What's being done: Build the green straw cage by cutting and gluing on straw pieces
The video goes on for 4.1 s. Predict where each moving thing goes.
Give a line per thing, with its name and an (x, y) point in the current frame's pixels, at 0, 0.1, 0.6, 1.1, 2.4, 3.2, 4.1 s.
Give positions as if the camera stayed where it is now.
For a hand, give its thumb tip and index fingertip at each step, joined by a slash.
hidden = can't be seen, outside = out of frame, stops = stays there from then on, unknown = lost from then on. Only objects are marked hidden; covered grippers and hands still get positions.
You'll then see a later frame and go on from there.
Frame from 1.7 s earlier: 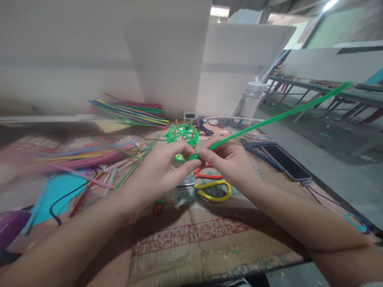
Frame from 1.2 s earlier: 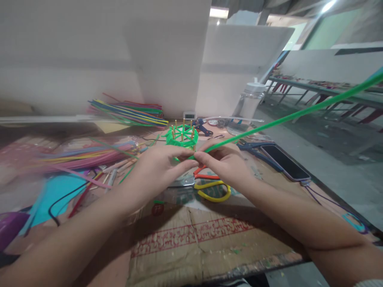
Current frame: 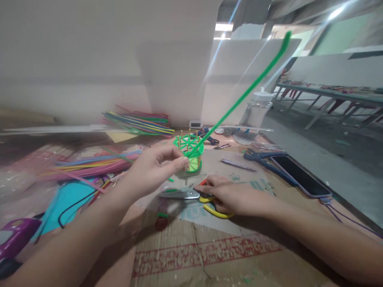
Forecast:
scissors with red and yellow handles: (200, 195) (199, 195) (214, 181) (216, 184) (199, 196) stops
long green straw: (241, 100) (239, 109) (204, 92) (227, 135) (216, 164) (217, 162) (228, 158)
short green straw piece: (186, 158) (183, 154) (172, 144) (191, 162) (178, 156) hidden (202, 170)
left hand: (188, 159)/(182, 168) (186, 156)/(180, 165) (175, 149)/(167, 157) (189, 165)/(185, 173) (179, 153)/(174, 162) (195, 161)/(189, 170) (204, 172)/(197, 181)

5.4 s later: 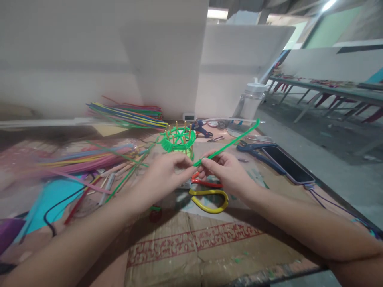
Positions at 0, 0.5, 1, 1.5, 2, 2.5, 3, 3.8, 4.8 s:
long green straw: (227, 145) (233, 147) (235, 146) (226, 146) (235, 149) (238, 150) (240, 151) (241, 155) (246, 154)
left hand: (196, 168)/(192, 173) (196, 163)/(192, 173) (195, 165)/(190, 177) (200, 172)/(197, 176) (197, 170)/(196, 174) (200, 169)/(199, 174) (203, 170)/(200, 175) (203, 169)/(205, 173) (201, 170)/(199, 175)
right hand: (200, 159)/(201, 161) (201, 161)/(201, 163) (200, 163)/(200, 169) (202, 161)/(200, 167) (203, 161)/(204, 166) (203, 162)/(204, 167) (204, 160)/(208, 164) (204, 160)/(208, 165) (200, 166)/(204, 169)

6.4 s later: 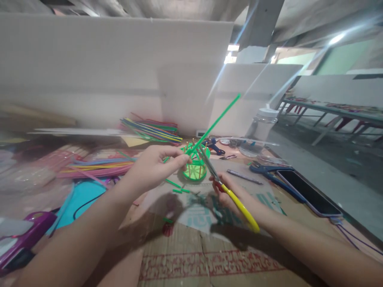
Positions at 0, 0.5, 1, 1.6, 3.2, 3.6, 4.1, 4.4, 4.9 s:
scissors with red and yellow handles: (221, 185) (223, 184) (221, 195) (218, 211) (217, 205) (214, 209) stops
long green straw: (215, 123) (206, 127) (210, 151) (220, 151) (209, 183) (211, 183) (207, 179) (206, 167) (201, 166)
short green straw piece: (190, 154) (184, 149) (198, 181) (191, 182) (177, 173) (178, 181) (182, 190) (185, 190) (189, 191)
left hand: (189, 158)/(185, 170) (185, 153)/(183, 164) (196, 183)/(193, 193) (189, 188)/(191, 195) (177, 178)/(175, 183) (183, 186)/(177, 192) (185, 184)/(183, 187) (188, 187)/(189, 187) (191, 190)/(190, 192)
right hand: (211, 197)/(209, 185) (220, 196)/(211, 182) unknown

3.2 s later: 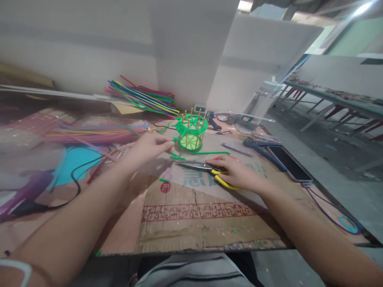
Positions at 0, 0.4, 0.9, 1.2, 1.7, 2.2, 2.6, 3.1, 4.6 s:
long green straw: (205, 153) (207, 153) (203, 150) (204, 134) (199, 136) (202, 136) (200, 136) (203, 137) (202, 132)
short green straw piece: (175, 140) (176, 148) (179, 157) (182, 157) (186, 158) (190, 158) (190, 159) (192, 156) (192, 157)
left hand: (175, 145)/(173, 150) (180, 153)/(175, 158) (182, 152)/(180, 155) (185, 154)/(186, 155) (188, 156)/(187, 159) (191, 159)/(189, 163) (189, 159)/(188, 164) (191, 160)/(191, 160) (194, 163)/(193, 163)
right hand: (216, 174)/(204, 162) (212, 156)/(210, 155) (207, 150)/(204, 148) (199, 145)/(202, 143) (192, 156)/(195, 159) (191, 155)/(194, 158) (189, 158)/(192, 157) (193, 150)/(197, 153) (192, 154)/(195, 157)

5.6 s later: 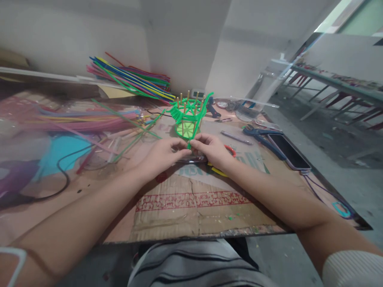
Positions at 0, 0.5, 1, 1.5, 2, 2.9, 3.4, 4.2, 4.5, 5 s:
scissors with red and yellow handles: (206, 160) (206, 160) (208, 159) (225, 148) (225, 158) (224, 159) (223, 159) (214, 161) stops
long green straw: (200, 117) (202, 115) (198, 113) (196, 94) (202, 115) (208, 116) (199, 122) (210, 134) (210, 134) (209, 122)
short green straw piece: (189, 145) (188, 142) (185, 138) (182, 130) (187, 142) (189, 143) (188, 142) (179, 134) hidden hidden
left hand: (191, 151)/(190, 153) (190, 147)/(188, 155) (186, 142)/(181, 150) (184, 137)/(178, 145) (187, 147)/(181, 153) (188, 149)/(184, 154) (189, 148)/(183, 155) (182, 139)/(177, 147) (183, 140)/(177, 149) (184, 142)/(178, 150)
right hand: (188, 142)/(192, 146) (187, 142)/(190, 147) (223, 165)/(209, 155) (225, 157)/(219, 145) (220, 173)/(213, 157) (217, 172)/(212, 161) (216, 169)/(212, 162) (220, 167)/(208, 157) (214, 140)/(217, 143) (211, 134)/(213, 136)

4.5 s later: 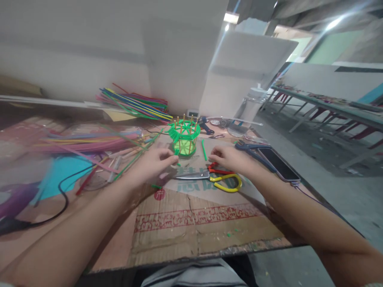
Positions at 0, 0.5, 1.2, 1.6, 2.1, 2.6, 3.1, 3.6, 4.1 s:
long green straw: (204, 150) (203, 139) (200, 142) (197, 147) (196, 148) (197, 148) (199, 147) (196, 147) (199, 147)
left hand: (180, 158)/(175, 166) (181, 159)/(176, 167) (183, 161)/(177, 169) (185, 163)/(179, 172) (184, 165)/(180, 173) (185, 168)/(182, 175) (185, 169)/(186, 171) (185, 167)/(182, 175) (188, 167)/(188, 171)
right hand: (209, 156)/(212, 159) (205, 150)/(207, 151) (188, 157)/(192, 160) (186, 159)/(189, 162) (184, 162)/(188, 164) (182, 164)/(185, 167) (184, 160)/(188, 166) (183, 164)/(185, 168) (183, 161)/(188, 165)

